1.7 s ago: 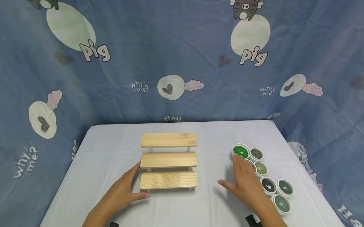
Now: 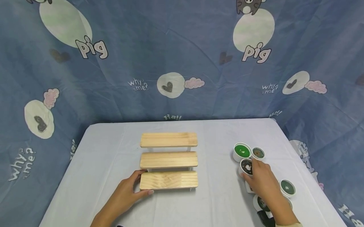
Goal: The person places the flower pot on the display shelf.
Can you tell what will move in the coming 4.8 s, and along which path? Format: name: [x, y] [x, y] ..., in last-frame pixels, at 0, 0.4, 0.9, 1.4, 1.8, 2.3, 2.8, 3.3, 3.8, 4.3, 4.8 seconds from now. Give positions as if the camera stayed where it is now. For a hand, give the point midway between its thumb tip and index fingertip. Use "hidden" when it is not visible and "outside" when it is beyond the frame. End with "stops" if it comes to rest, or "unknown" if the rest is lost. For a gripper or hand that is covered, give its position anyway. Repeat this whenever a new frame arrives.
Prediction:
white round pot with dark top and white patch: [247, 166] [247, 166] [246, 168] [243, 169] [240, 169] [235, 171] [231, 174] [229, 175] [227, 173] [225, 170] [224, 165]
right hand: [241, 166] [241, 166] [240, 166] [236, 167] [234, 167] [229, 167] [223, 173] [221, 173] [219, 172] [218, 169] [217, 165]

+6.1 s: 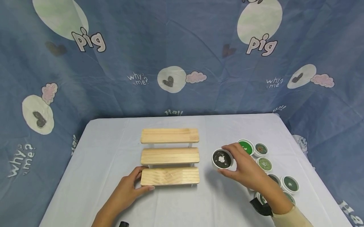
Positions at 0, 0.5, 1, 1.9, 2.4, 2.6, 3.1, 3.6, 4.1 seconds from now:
white round pot with dark top and white patch: [222, 160] [220, 158] [219, 156] [213, 154] [210, 151] [207, 150] [202, 146] [198, 140] [191, 136]
right hand: [214, 158] [212, 158] [211, 156] [206, 154] [201, 152] [199, 150] [194, 144] [190, 139] [185, 135]

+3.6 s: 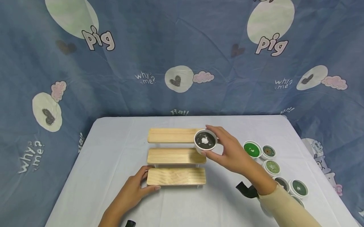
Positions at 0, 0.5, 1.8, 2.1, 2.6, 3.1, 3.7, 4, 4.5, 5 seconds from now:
white round pot with dark top and white patch: [205, 141] [199, 137] [178, 128] [171, 127] [161, 126] [156, 126] stops
right hand: [198, 139] [192, 135] [172, 128] [165, 127] [155, 125] [151, 125] [151, 126] [152, 125] [160, 127] [171, 128]

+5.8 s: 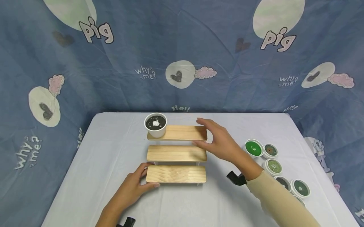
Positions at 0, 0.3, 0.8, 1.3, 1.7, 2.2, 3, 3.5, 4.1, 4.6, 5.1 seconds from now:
white round pot with bright green top: [254, 149] [254, 149] [254, 149] [254, 149] [254, 149] [254, 149] [253, 148] [253, 148] [253, 148] [253, 146] [248, 143]
right hand: [190, 130] [198, 132] [207, 136] [221, 139] [232, 139] [239, 140] [245, 145] [245, 147] [245, 146] [245, 144] [240, 142]

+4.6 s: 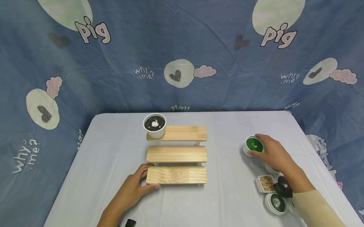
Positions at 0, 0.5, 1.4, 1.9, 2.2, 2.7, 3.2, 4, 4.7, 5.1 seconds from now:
white round pot with bright green top: [254, 146] [249, 143] [238, 140] [231, 137] [227, 136] [221, 133] [213, 130] [192, 124] [184, 124] [183, 124]
right hand: [246, 143] [240, 141] [229, 139] [222, 136] [219, 136] [212, 133] [204, 130] [183, 123] [175, 122] [174, 122]

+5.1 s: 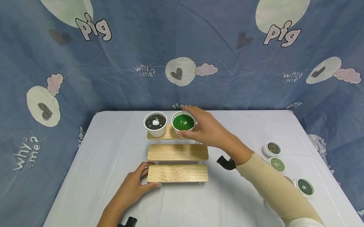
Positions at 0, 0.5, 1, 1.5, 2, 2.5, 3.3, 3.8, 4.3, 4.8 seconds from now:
right hand: [175, 120] [175, 121] [184, 123] [197, 128] [211, 132] [227, 140] [247, 158] [253, 174] [257, 179] [256, 181]

